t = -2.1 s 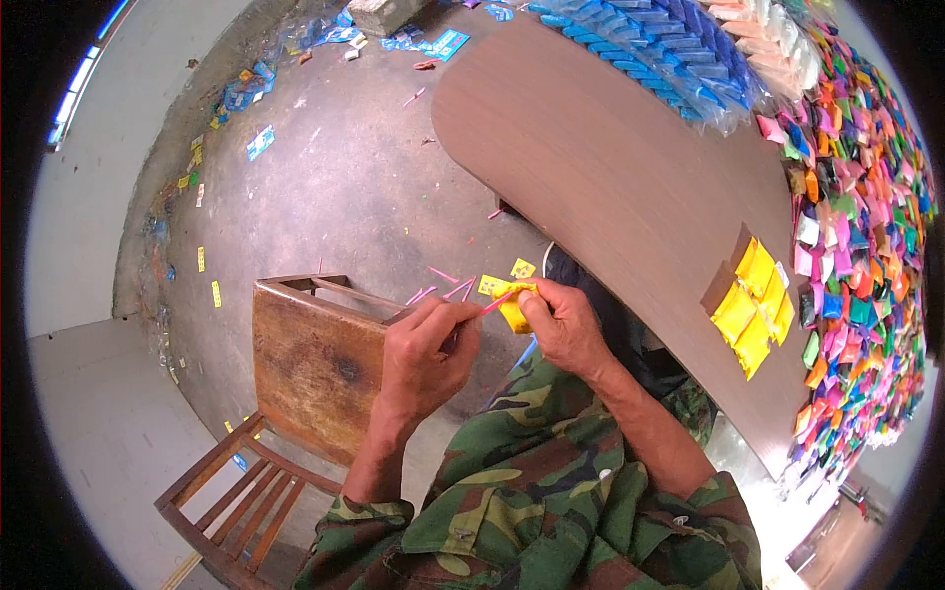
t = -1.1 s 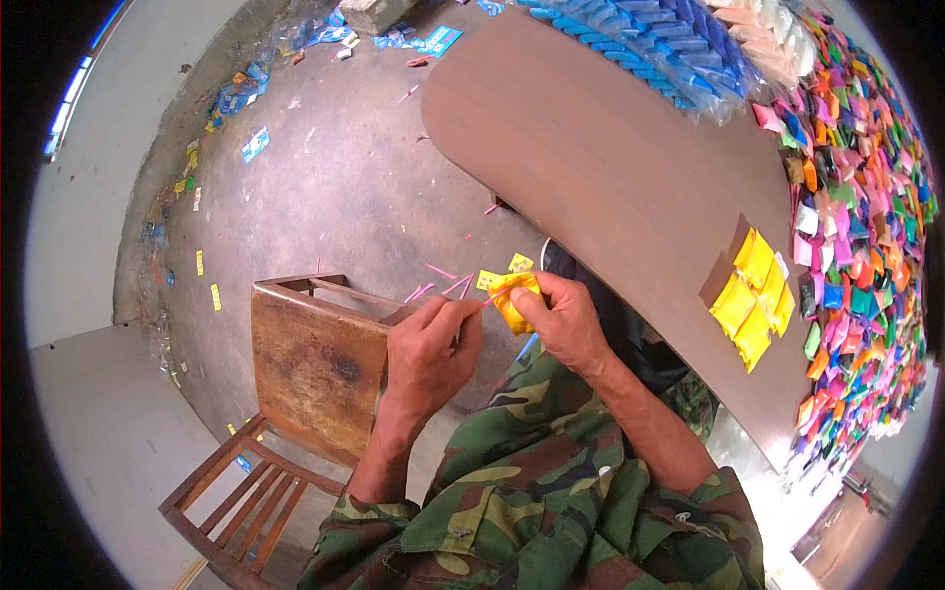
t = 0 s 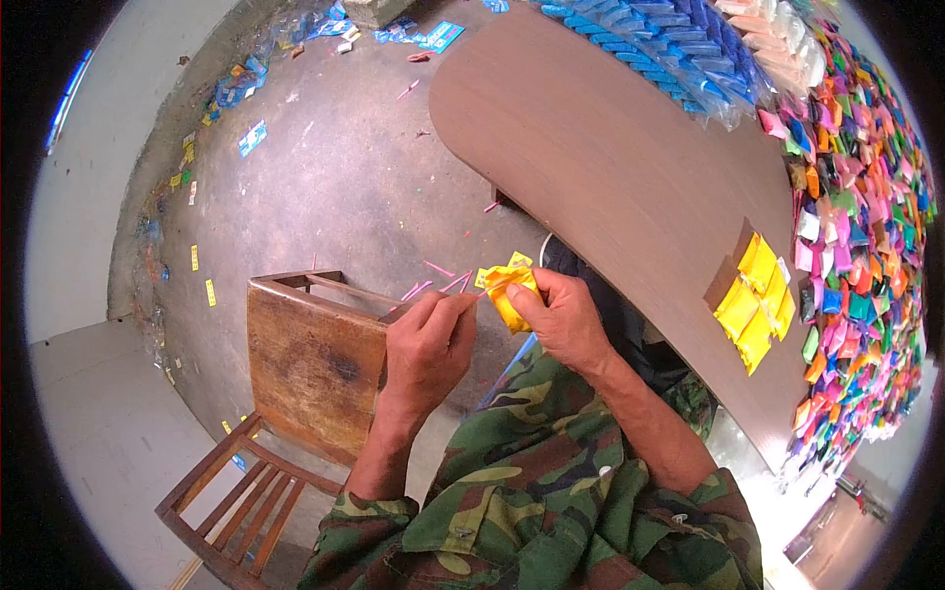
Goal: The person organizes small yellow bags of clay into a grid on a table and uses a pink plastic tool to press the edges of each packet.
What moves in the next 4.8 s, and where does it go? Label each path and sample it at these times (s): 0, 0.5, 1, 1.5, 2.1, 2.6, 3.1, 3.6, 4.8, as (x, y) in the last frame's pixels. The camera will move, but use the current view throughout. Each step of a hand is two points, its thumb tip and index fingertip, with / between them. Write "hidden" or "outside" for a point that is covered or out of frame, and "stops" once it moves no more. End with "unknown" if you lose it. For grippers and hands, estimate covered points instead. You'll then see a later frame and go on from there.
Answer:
yellow clay packet: (511, 295) (509, 298) (512, 295) (514, 299) (517, 308) (512, 305) (509, 293) (573, 263) (599, 251)
pink plastic tool: (477, 296) (484, 300) (473, 291) (476, 299) (481, 312) (482, 302) (426, 248) (330, 162) (411, 121)
small lump of yellow clay: hidden hidden hidden hidden hidden hidden (436, 229) (333, 141) (412, 104)
left hand: (467, 310)/(468, 303) (471, 310)/(474, 303) (459, 301)/(460, 294) (463, 310)/(462, 302) (464, 319)/(467, 310) (470, 311)/(469, 305) (422, 260)/(421, 257) (321, 180)/(325, 169) (401, 127)/(410, 133)
right hand: (513, 288)/(509, 293) (511, 293)/(509, 297) (515, 290)/(509, 295) (516, 293)/(506, 291) (513, 303)/(507, 304) (506, 297)/(495, 301) (506, 289)/(496, 289) (574, 262)/(565, 239) (602, 249)/(595, 236)

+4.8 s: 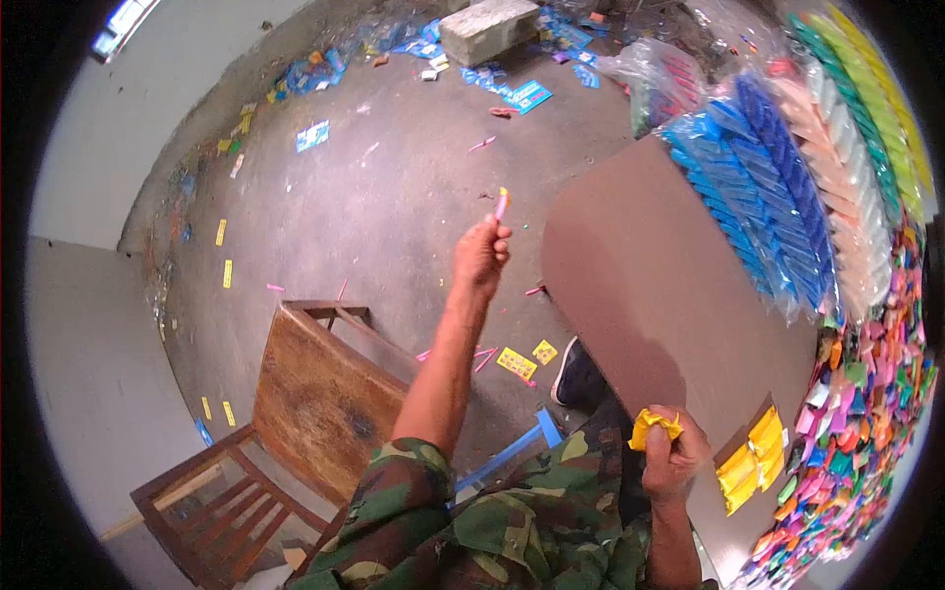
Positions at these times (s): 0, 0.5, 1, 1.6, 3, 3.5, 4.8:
yellow clay packet: (653, 428) (651, 428) (649, 427) (650, 427) (715, 532) (718, 545) (721, 530)
pink plastic tool: (499, 212) (541, 270) (535, 319) (505, 334) (711, 413) (717, 412) (730, 443)
small lump of yellow clay: (503, 192) (540, 250) (555, 269) hidden hidden hidden hidden
left hand: (487, 216)/(494, 224) (534, 273)/(542, 282) (530, 325)/(534, 334) (493, 342)/(502, 331) (692, 409)/(690, 398) (697, 406)/(703, 395) (705, 535)/(706, 526)
right hand: (656, 428)/(653, 412) (654, 427)/(653, 412) (655, 428)/(652, 412) (651, 426)/(650, 412) (724, 528)/(721, 520) (730, 539)/(721, 538) (737, 531)/(733, 526)

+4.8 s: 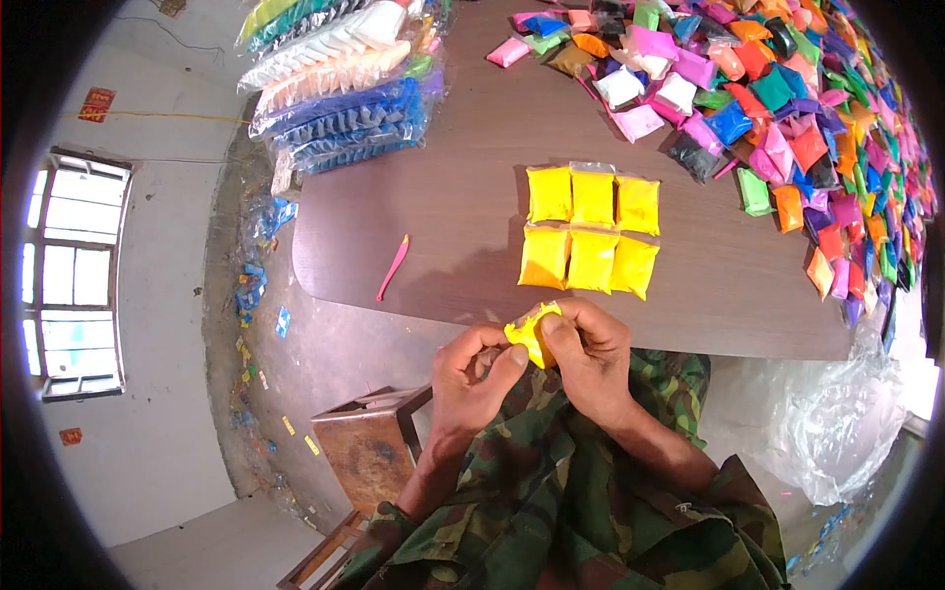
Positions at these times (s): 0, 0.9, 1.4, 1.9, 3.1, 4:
yellow clay packet: (533, 335) (534, 344) (524, 339) (520, 339) (515, 341) (511, 343)
left hand: (519, 353)/(515, 343) (518, 355)/(512, 351) (507, 341)/(506, 331) (503, 335)/(502, 325) (501, 333)/(502, 326) (486, 336)/(494, 328)
right hand: (547, 321)/(536, 320) (554, 328)/(549, 329) (530, 333)/(532, 328) (529, 329)/(529, 326) (522, 331)/(522, 325) (521, 329)/(521, 326)

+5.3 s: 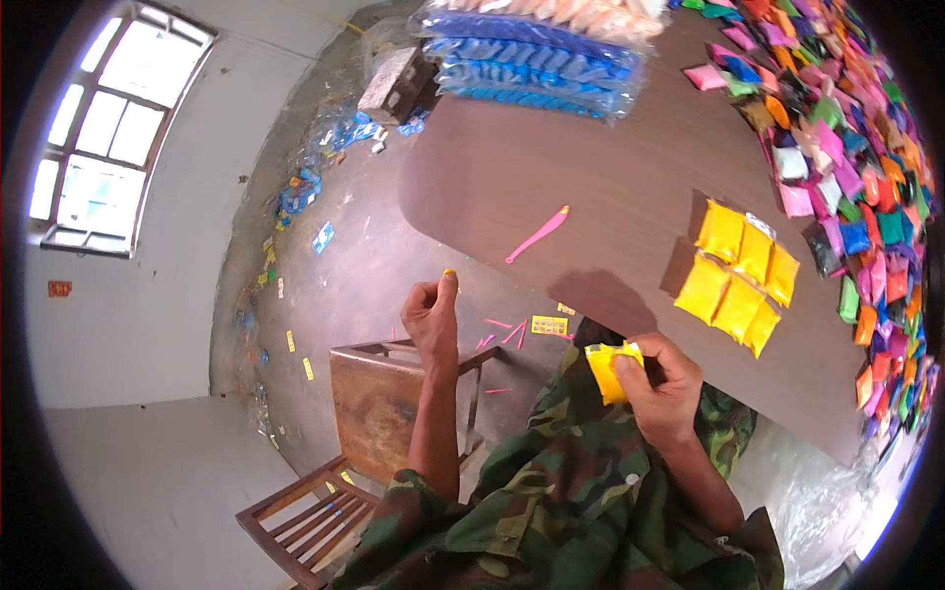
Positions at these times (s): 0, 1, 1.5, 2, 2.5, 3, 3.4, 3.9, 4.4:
yellow clay packet: (611, 370) (596, 344) (590, 342) (572, 352) (587, 349) (586, 343) (580, 350) (604, 351) (622, 349)
left hand: (446, 275)/(450, 294) (464, 219)/(459, 224) (476, 222)/(474, 219) (484, 278)/(474, 293) (491, 251)/(482, 244) (433, 241)/(430, 242) (432, 277)/(434, 271) (446, 294)/(455, 289) (532, 245)/(525, 241)
right hand: (620, 361)/(625, 356) (604, 334)/(605, 324) (597, 334)/(600, 324) (580, 342)/(583, 331) (595, 339)/(599, 329) (595, 335)/(600, 327) (588, 340)/(590, 330) (619, 346)/(616, 337) (636, 342)/(636, 328)

